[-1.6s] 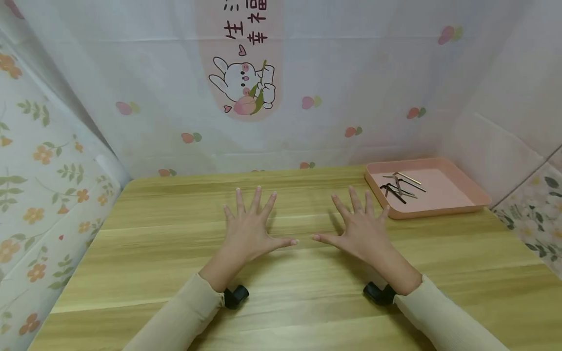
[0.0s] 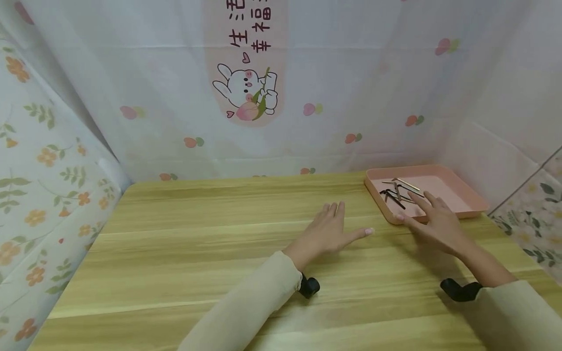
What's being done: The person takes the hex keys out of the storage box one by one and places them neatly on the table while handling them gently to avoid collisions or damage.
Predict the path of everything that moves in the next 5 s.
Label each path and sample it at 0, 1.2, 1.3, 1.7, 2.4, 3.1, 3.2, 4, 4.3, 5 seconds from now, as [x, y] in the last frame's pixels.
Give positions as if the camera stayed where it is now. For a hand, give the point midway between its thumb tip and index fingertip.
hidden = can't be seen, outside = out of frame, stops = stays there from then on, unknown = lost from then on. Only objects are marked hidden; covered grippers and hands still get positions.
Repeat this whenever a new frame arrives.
pink plastic tray: [425, 192] [425, 192] [425, 192] [424, 193] [423, 192] [411, 193] [408, 193] [372, 197] [349, 198] [311, 200]
left hand: [360, 214] [383, 198] [382, 198] [393, 206] [395, 207] [371, 199] [369, 200] [327, 202] [304, 202] [263, 205]
right hand: [409, 204] [489, 187] [491, 190] [497, 195] [491, 200] [476, 203] [473, 203] unknown

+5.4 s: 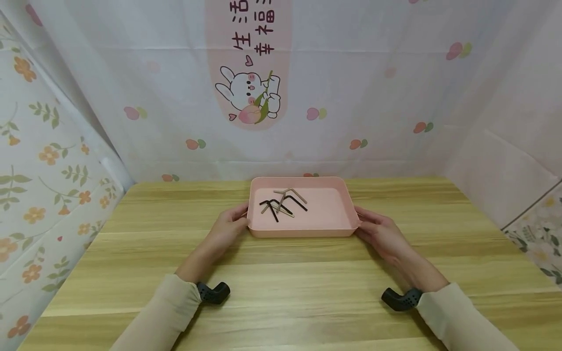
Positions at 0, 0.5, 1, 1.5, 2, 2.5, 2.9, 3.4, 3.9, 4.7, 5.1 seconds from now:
pink plastic tray: [302, 207] [300, 208] [299, 214] [297, 221] stops
black hex key: [271, 210] [271, 210] [271, 210] [271, 210] [271, 210] [271, 210] [271, 210] [271, 210] [266, 235] [266, 218] [266, 217]
left hand: [253, 210] [249, 212] [246, 220] [243, 227] [242, 216] [269, 221] stops
right hand: [359, 214] [358, 216] [358, 222] [358, 229] [353, 212] [351, 205] stops

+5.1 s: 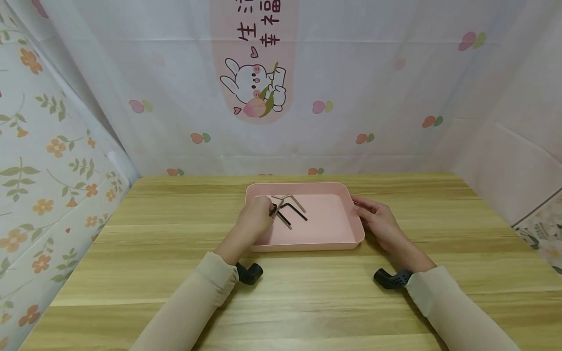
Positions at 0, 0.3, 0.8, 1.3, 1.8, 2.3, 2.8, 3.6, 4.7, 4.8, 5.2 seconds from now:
black hex key: [272, 210] [272, 207] [272, 205] [266, 202] [266, 200] [260, 197] [250, 197] [232, 205] [232, 213] stops
left hand: [272, 220] [271, 217] [273, 214] [265, 196] [272, 199] [264, 193] [253, 193] [237, 198] [236, 207] stops

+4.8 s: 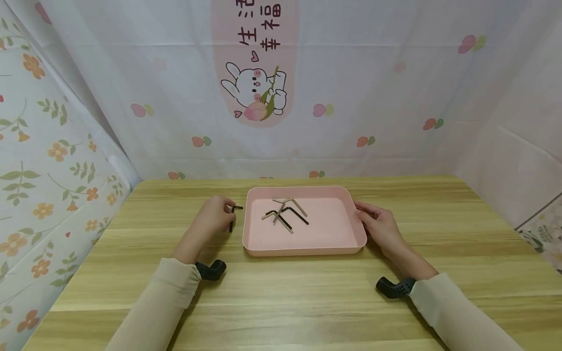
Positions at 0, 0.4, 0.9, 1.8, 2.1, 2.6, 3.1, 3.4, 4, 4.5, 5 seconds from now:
left hand: [236, 210] [236, 212] [237, 210] [251, 198] [268, 200] [281, 204] [283, 207] [283, 206] [285, 205] stops

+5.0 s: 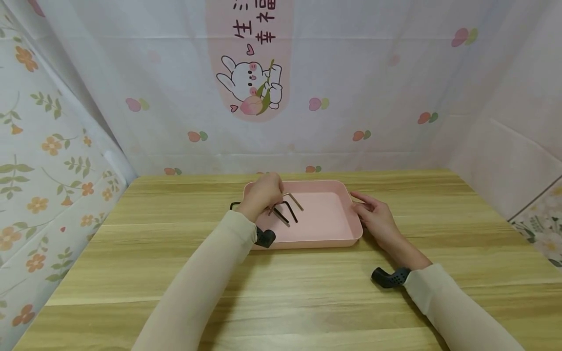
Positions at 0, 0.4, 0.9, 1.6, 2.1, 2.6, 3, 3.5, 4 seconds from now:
silver hex key: [270, 210] [276, 193] [269, 192] [261, 190] [247, 191] [232, 195] [224, 201] [225, 207] [225, 209]
left hand: [284, 198] [283, 193] [276, 189] [268, 183] [254, 182] [238, 186] [230, 193] [229, 201] [231, 203]

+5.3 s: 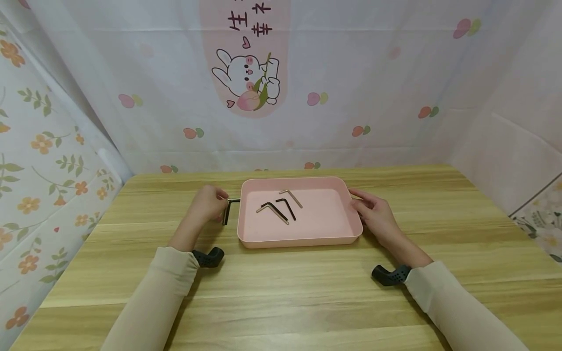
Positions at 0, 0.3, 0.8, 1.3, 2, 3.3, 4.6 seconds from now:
left hand: [228, 199] [231, 197] [235, 187] [257, 182] [270, 203] [274, 199] [273, 196]

